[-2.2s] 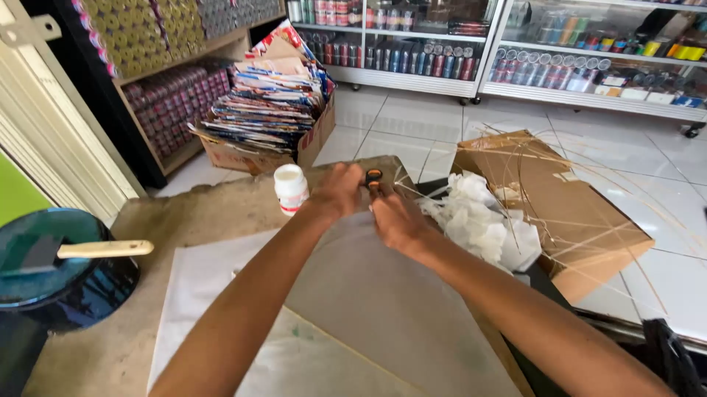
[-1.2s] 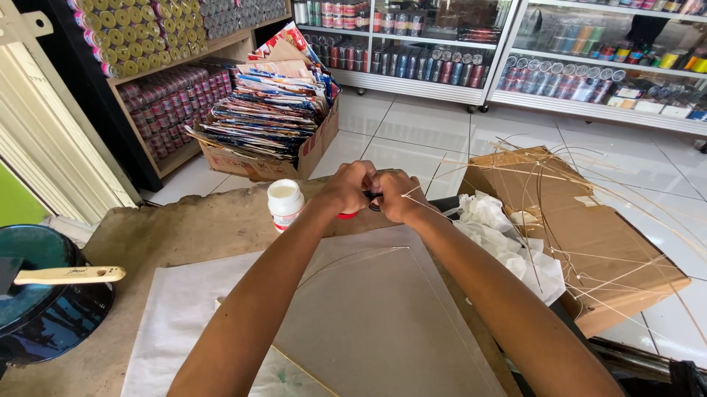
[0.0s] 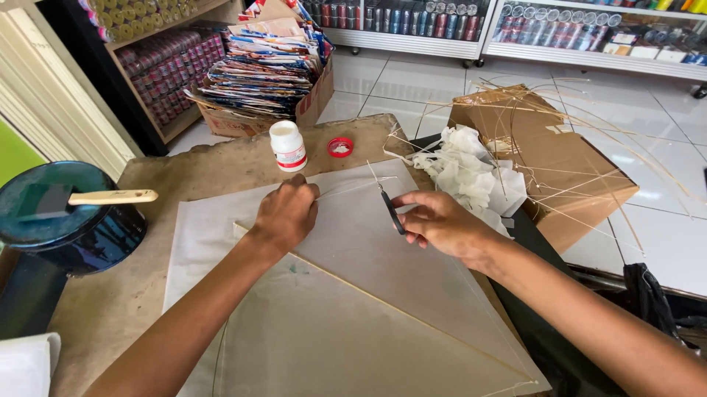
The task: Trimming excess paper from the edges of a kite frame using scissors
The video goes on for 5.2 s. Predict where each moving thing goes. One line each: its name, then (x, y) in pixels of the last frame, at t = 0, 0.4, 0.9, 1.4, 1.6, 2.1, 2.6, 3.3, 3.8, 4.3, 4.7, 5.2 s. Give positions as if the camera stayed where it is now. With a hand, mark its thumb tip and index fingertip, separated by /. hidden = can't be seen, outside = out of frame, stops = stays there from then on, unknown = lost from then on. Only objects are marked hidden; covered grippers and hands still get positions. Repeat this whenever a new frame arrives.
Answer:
black-handled scissors: (388, 202) (387, 208) (391, 210) (397, 210) (395, 212) (394, 212) (394, 212) (396, 209) (392, 214) (389, 222) (390, 218) (395, 213)
bamboo and string kite frame: (353, 287) (355, 284) (347, 289) (340, 288) (340, 290) (335, 292) (339, 291) (339, 291) (332, 296) (331, 296) (334, 298) (334, 300)
translucent white kite paper: (331, 281) (331, 281) (331, 281) (318, 287) (317, 292) (309, 291) (314, 292) (312, 292) (307, 295) stops
left hand: (310, 208)/(314, 203) (301, 205)/(306, 206) (283, 210)/(291, 210) (294, 204)/(292, 201) (352, 245)/(354, 222) (385, 306)/(390, 259) (290, 212)/(287, 206) (304, 213)/(290, 197) (313, 230)/(296, 205) (324, 236)/(318, 212) (406, 301)/(379, 243) (412, 315)/(394, 249)
right hand: (403, 221)/(392, 206) (395, 238)/(384, 216) (397, 239)/(391, 215) (398, 239)/(392, 216) (394, 238)/(391, 220) (395, 240)/(391, 222) (395, 237)/(392, 219) (396, 231)/(394, 216) (393, 238)/(392, 218) (390, 246)/(387, 228) (391, 245)/(389, 226) (387, 232)/(391, 220)

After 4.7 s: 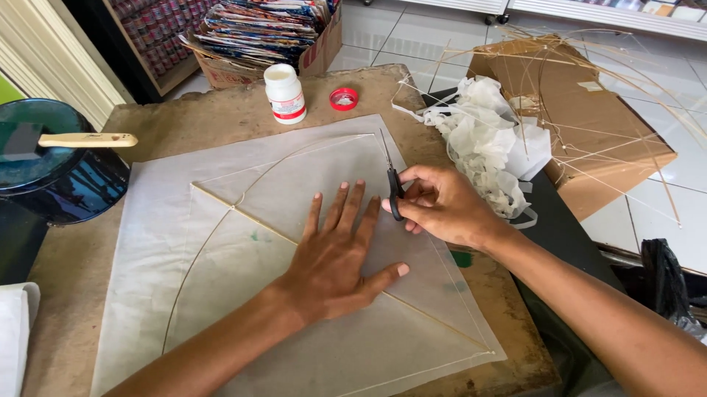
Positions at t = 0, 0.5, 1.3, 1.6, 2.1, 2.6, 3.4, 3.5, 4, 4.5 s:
black-handled scissors: (392, 179) (397, 172) (412, 176) (443, 217) (447, 212) (452, 208) (445, 194) (443, 195) (436, 188) (372, 199)
left hand: (404, 268)/(378, 205) (409, 283)/(394, 212) (409, 290)/(423, 243) (411, 292)/(426, 250) (420, 292)/(452, 255) (424, 299)/(473, 268) (430, 293)/(466, 273) (430, 291)/(465, 273) (382, 215)/(384, 221) (251, 176)/(254, 172)
right hand: (391, 208)/(390, 187) (388, 192)/(393, 180) (410, 202)/(411, 195) (443, 245)/(447, 242) (439, 232)/(449, 237) (439, 222)/(463, 224) (438, 208)/(442, 219) (435, 212)/(435, 215) (433, 217)/(439, 194) (380, 228)/(376, 207)

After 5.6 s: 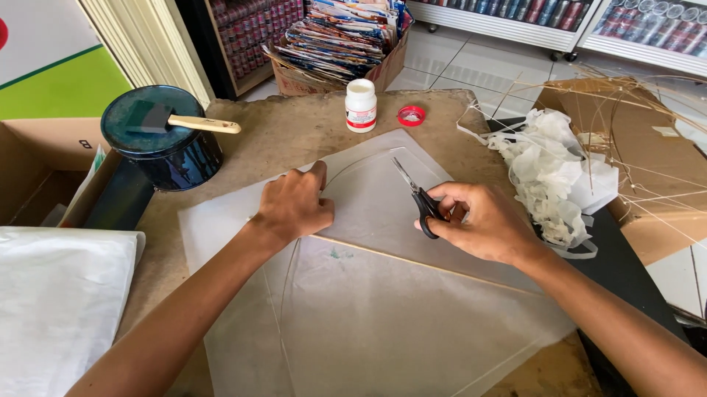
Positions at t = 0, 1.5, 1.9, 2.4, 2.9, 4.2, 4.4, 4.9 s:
black-handled scissors: (420, 198) (449, 143) (459, 140) (465, 137) (465, 139) (472, 138) (475, 139) (461, 150)
bamboo and string kite frame: (381, 253) (366, 251) (371, 251) (371, 252) (360, 255) (369, 259) stops
left hand: (317, 205)/(317, 195) (418, 208)/(409, 206) (415, 187)/(415, 184) (426, 188)/(426, 187) (394, 160)/(401, 162) (427, 187)/(431, 170) (428, 184)/(434, 168) (424, 180)/(434, 165)
right hand: (428, 224)/(424, 202) (432, 163)/(443, 147) (444, 149)/(446, 148) (450, 143)/(453, 141) (446, 149)/(459, 139) (454, 147)/(465, 141) (459, 147)/(469, 142) (456, 176)/(461, 153)

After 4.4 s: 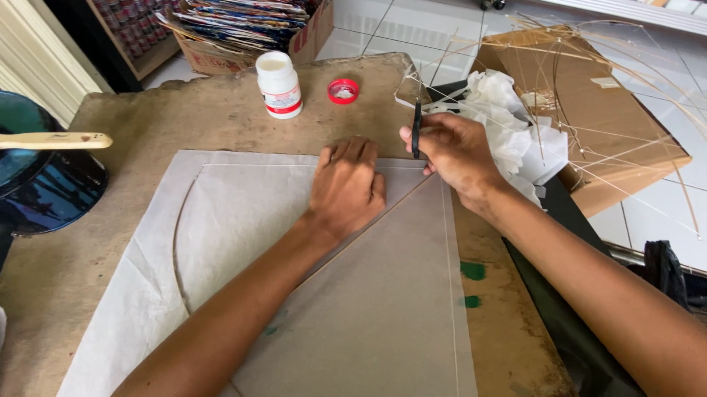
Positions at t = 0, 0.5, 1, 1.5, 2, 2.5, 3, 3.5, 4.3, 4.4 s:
black-handled scissors: (418, 118) (403, 132) (419, 140) (428, 139) (425, 138) (409, 138) (379, 158) (370, 167) (295, 185) (269, 205)
left hand: (372, 175)/(376, 155) (367, 170)/(376, 151) (373, 169)/(381, 157) (373, 174)/(393, 164) (374, 172)/(392, 160) (354, 159)/(370, 149) (267, 216)/(260, 220) (234, 229)/(212, 255) (218, 256)/(197, 271) (213, 258)/(193, 272)
right hand: (400, 131)/(411, 121) (402, 164)/(404, 136) (429, 165)/(426, 134) (439, 166)/(434, 140) (431, 164)/(425, 138) (412, 168)/(407, 144) (378, 190)/(375, 164) (373, 195)/(369, 171) (301, 215)/(298, 185) (280, 236)/(271, 204)

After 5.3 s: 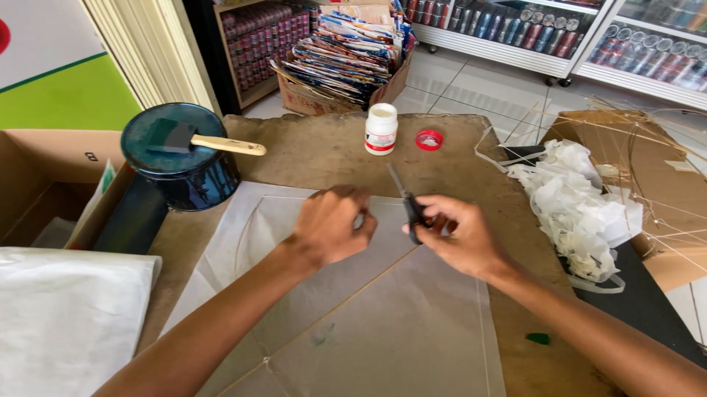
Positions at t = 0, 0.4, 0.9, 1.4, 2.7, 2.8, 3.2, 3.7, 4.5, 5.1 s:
black-handled scissors: (410, 204) (454, 195) (464, 186) (461, 190) (470, 187) (466, 187) (458, 190) (463, 189) (465, 188) (400, 186)
bamboo and string kite frame: (346, 299) (362, 289) (360, 291) (363, 286) (363, 286) (363, 286) (363, 286) (363, 286) (363, 286) (362, 293)
translucent white kite paper: (337, 303) (343, 290) (337, 292) (336, 291) (339, 291) (339, 291) (338, 294) (339, 295) (345, 293) (348, 297)
left hand: (367, 217)/(359, 214) (431, 214)/(425, 195) (437, 225)/(430, 200) (438, 228)/(432, 202) (419, 206)/(424, 202) (420, 208)/(425, 204) (416, 202)/(423, 202) (412, 202)/(419, 201) (363, 198)/(368, 199) (373, 198)/(376, 197)
right hand: (412, 232)/(410, 202) (458, 218)/(458, 191) (468, 211)/(470, 181) (467, 214)/(462, 183) (465, 208)/(463, 182) (460, 208)/(460, 183) (461, 211)/(459, 185) (467, 209)/(463, 183) (470, 210)/(465, 184) (409, 204)/(401, 177)

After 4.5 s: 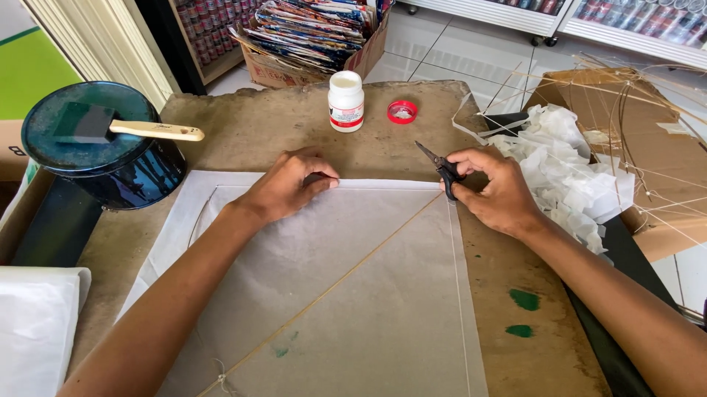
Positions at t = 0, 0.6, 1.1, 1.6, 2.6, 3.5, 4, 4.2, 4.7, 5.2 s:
black-handled scissors: (442, 167) (370, 168) (348, 167) (356, 170) (367, 170) (292, 167) (302, 166) (302, 167) (344, 171) (360, 173)
bamboo and string kite frame: (329, 287) (326, 295) (321, 297) (322, 296) (330, 299) (332, 302) (338, 302) stops
translucent white kite paper: (313, 291) (317, 295) (315, 297) (316, 296) (324, 298) (324, 302) (328, 300) stops
left hand: (329, 183)/(335, 184) (340, 183)/(344, 181) (322, 185)/(327, 180) (291, 185)/(298, 181) (266, 182)/(271, 179) (255, 181)/(262, 176) (243, 171)/(249, 171) (239, 171)/(245, 170) (237, 174)/(249, 168) (312, 190)/(317, 183)
right hand: (449, 191)/(442, 162) (381, 188)/(371, 158) (359, 188)/(352, 162) (374, 189)/(363, 165) (382, 190)/(370, 165) (307, 186)/(295, 163) (318, 184)/(305, 161) (319, 184)/(306, 161) (362, 188)/(351, 166) (375, 193)/(365, 169)

